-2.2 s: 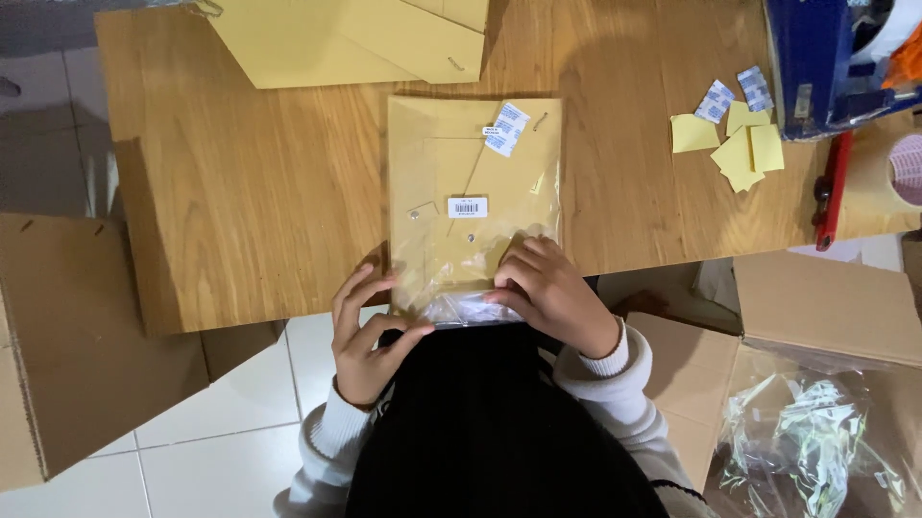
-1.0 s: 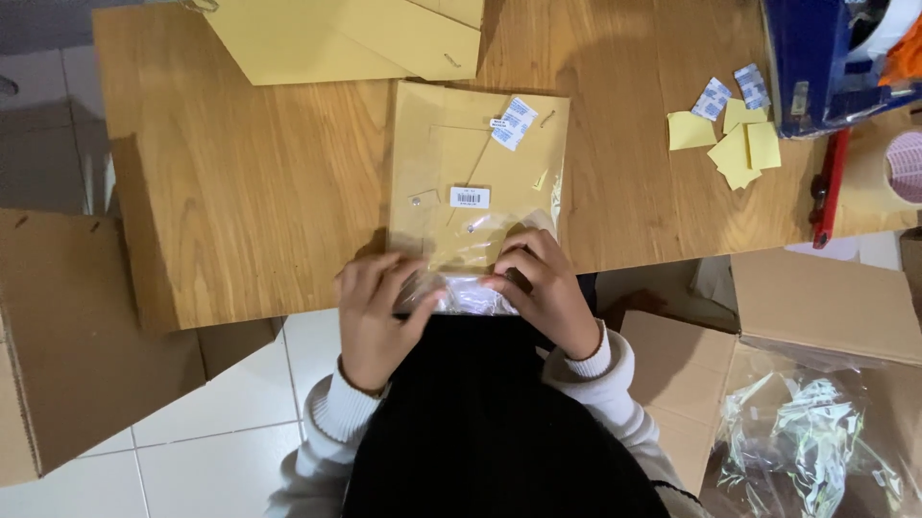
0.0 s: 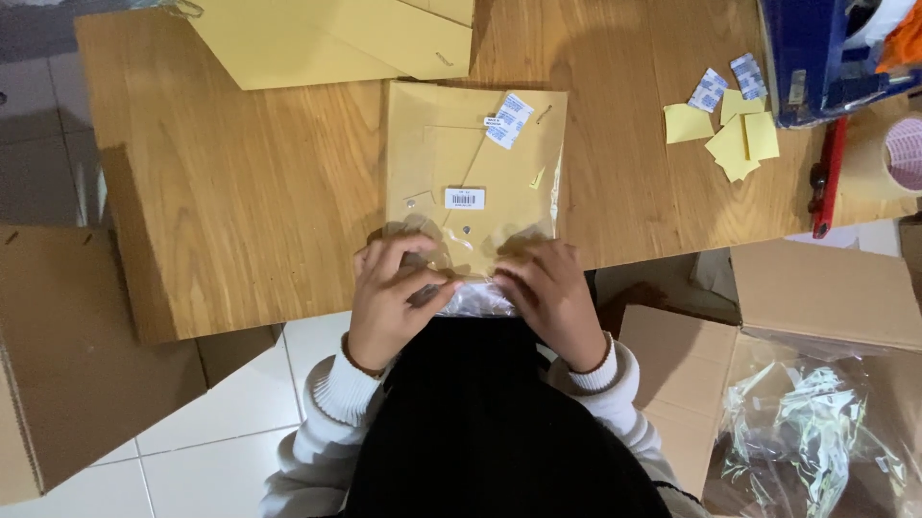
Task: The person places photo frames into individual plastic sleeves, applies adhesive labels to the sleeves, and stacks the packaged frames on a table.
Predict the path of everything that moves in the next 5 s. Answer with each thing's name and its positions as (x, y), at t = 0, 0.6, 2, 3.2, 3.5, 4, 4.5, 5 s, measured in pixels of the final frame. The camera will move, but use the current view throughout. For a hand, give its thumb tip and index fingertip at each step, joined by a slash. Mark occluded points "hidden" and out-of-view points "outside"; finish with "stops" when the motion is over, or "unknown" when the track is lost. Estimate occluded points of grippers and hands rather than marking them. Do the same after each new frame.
strip of clear tape: hidden hidden hidden outside outside (913, 86) stops
left hand: (458, 282)/(442, 285) (495, 326)/(487, 289) (457, 312)/(478, 286) (464, 305)/(484, 285) stops
right hand: (492, 274)/(495, 267) (485, 282)/(478, 279) outside outside outside outside/(909, 118) outside/(913, 117) outside/(909, 120)

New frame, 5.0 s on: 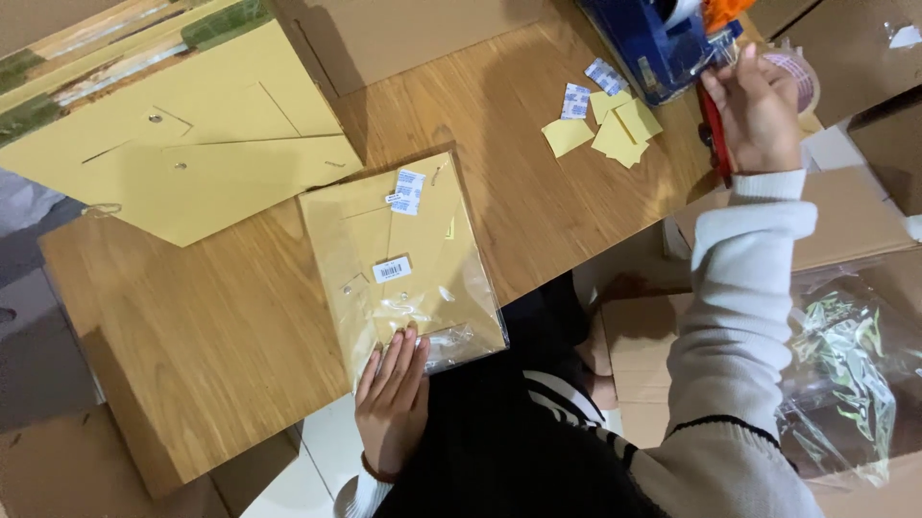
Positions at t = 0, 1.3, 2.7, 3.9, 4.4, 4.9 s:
strip of clear tape: (729, 49) (650, 118) (400, 346) (413, 347) (415, 342) hidden
left hand: (416, 363)/(425, 341) (411, 371)/(420, 346) (417, 373)/(394, 345) (407, 365)/(411, 349) (408, 365)/(407, 334) (410, 366)/(408, 332)
right hand: (745, 47)/(738, 71) (665, 115)/(660, 141) (414, 341)/(402, 339) (421, 340)/(427, 317) (434, 339)/(443, 310) (419, 379)/(409, 336)

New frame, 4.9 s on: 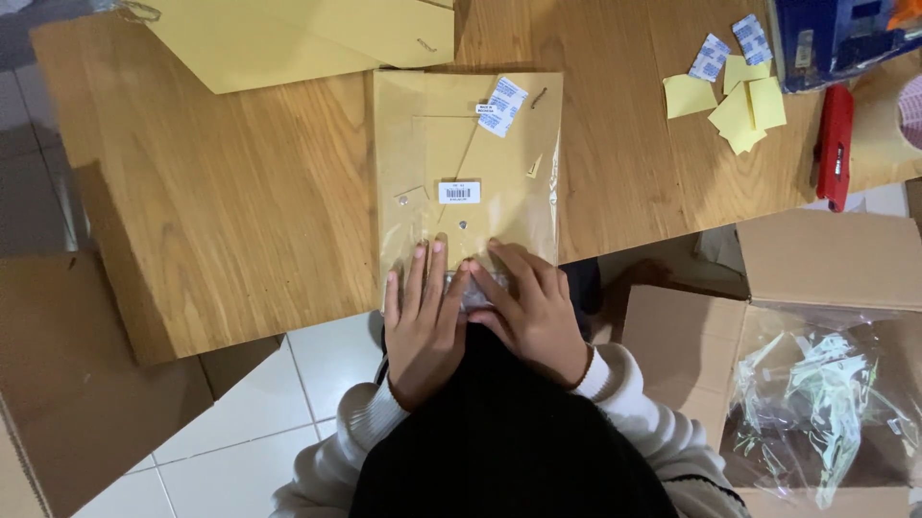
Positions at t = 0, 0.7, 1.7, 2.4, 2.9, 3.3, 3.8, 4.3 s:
photo frame in clear plastic sleeve: (467, 191) (469, 192) (406, 222) (164, 236) (171, 238) (178, 237) (163, 239) (139, 194)
unwrapped Aloha Hawaii photo frame: (303, 36) (303, 36) (303, 36) (303, 36) outside outside outside outside
left hand: (460, 297)/(469, 261) (467, 295)/(468, 265) (340, 340)/(337, 315) (198, 334)/(181, 305) (226, 328)/(221, 320) (231, 329)/(213, 313) (228, 329)/(203, 304) (205, 282)/(219, 259)
right hand: (467, 312)/(469, 265) (492, 292)/(487, 265) (589, 350)/(612, 297) (565, 232)/(570, 210) outside (378, 7)/outside outside outside

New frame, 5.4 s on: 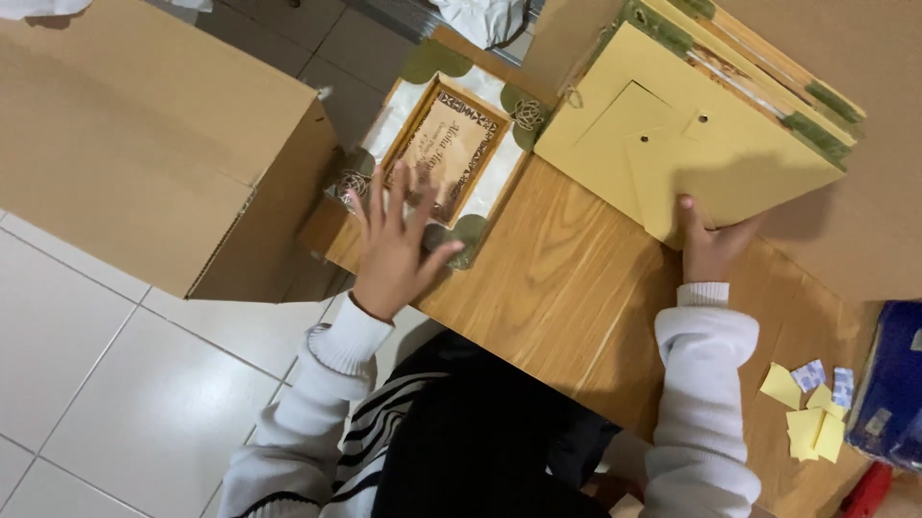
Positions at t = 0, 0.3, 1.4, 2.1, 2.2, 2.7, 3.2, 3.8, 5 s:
photo frame in clear plastic sleeve: (439, 150) (440, 152) (438, 138) (443, 131) (439, 130) (444, 121) stops
stack of leaf-patterned photo frames: (749, 69) (744, 71) (721, 45) (719, 34) (692, 120) stops
unwrapped Aloha Hawaii photo frame: (680, 141) (675, 142) (661, 140) (660, 136) (664, 134) (662, 137) (664, 137) (646, 205) (622, 296)
left hand: (465, 246)/(435, 176) (486, 271)/(467, 204) (482, 264)/(461, 200) (467, 250)/(455, 205) (456, 247)/(441, 219) (455, 246)/(445, 220) (460, 250)/(453, 220) (432, 260)/(440, 240) (530, 351)/(527, 308)
right hand: (688, 195)/(756, 179) (706, 202)/(804, 192) (675, 109)/(714, 61) (678, 101)/(720, 54) (679, 116)/(724, 67) (746, 135)/(756, 102) (720, 149)/(750, 96) (680, 222)/(686, 199) (544, 434)/(552, 380)

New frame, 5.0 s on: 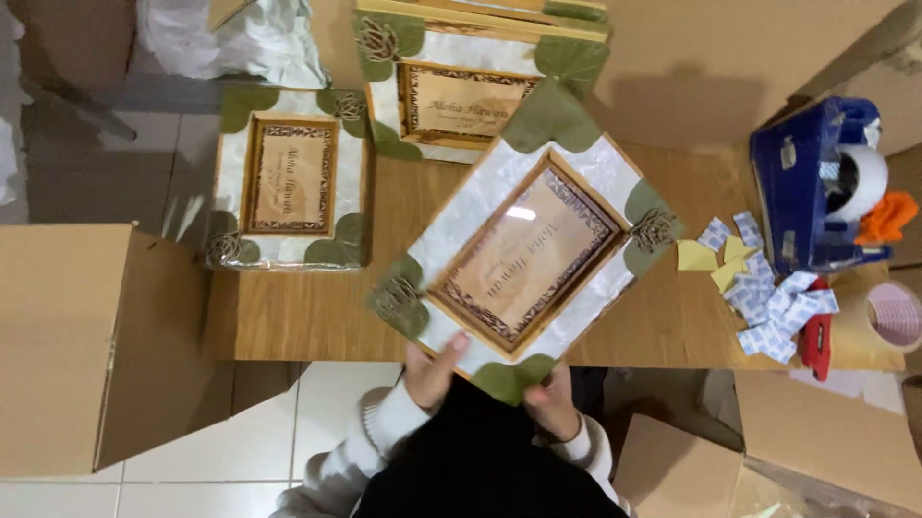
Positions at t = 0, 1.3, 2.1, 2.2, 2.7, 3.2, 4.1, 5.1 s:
unwrapped Aloha Hawaii photo frame: (526, 248) (553, 285) (526, 277) (531, 278) stops
bunch of blue-and-white silica gel packets: (778, 309) (778, 309) (790, 291) (784, 293) (778, 288) (765, 262) (771, 277) (754, 245)
left hand: (466, 338)/(449, 301) (420, 312)/(447, 273) (459, 319)/(430, 269) (467, 320)/(450, 269) (464, 317)/(463, 279) stops
right hand: (532, 400)/(522, 348) (627, 302)/(629, 274) (735, 281)/(788, 273) (734, 287)/(775, 276) (809, 277)/(807, 274) (788, 254)/(812, 239) (784, 320)/(784, 311) (744, 302)/(747, 273)

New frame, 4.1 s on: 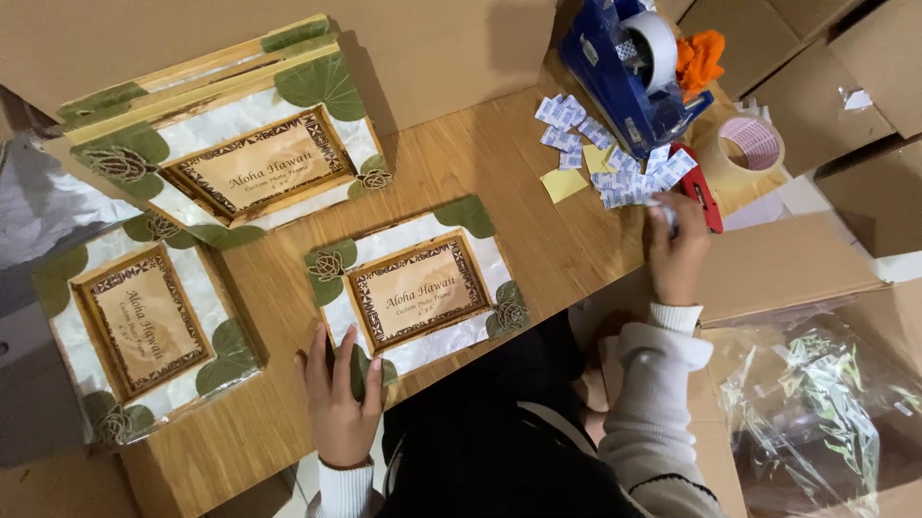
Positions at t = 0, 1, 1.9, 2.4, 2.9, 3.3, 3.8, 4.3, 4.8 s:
bunch of blue-and-white silica gel packets: (628, 173) (604, 150) (587, 138) (567, 123) (567, 123) (567, 123) (567, 123) (567, 123) (559, 118)
right hand: (656, 206)/(654, 197) (623, 204)/(611, 178) (651, 164)/(656, 145) (636, 196)/(644, 180) (632, 197)/(649, 180) (649, 184)/(651, 189) (616, 168)/(627, 163) (619, 156)/(638, 149) (560, 121)/(565, 79)

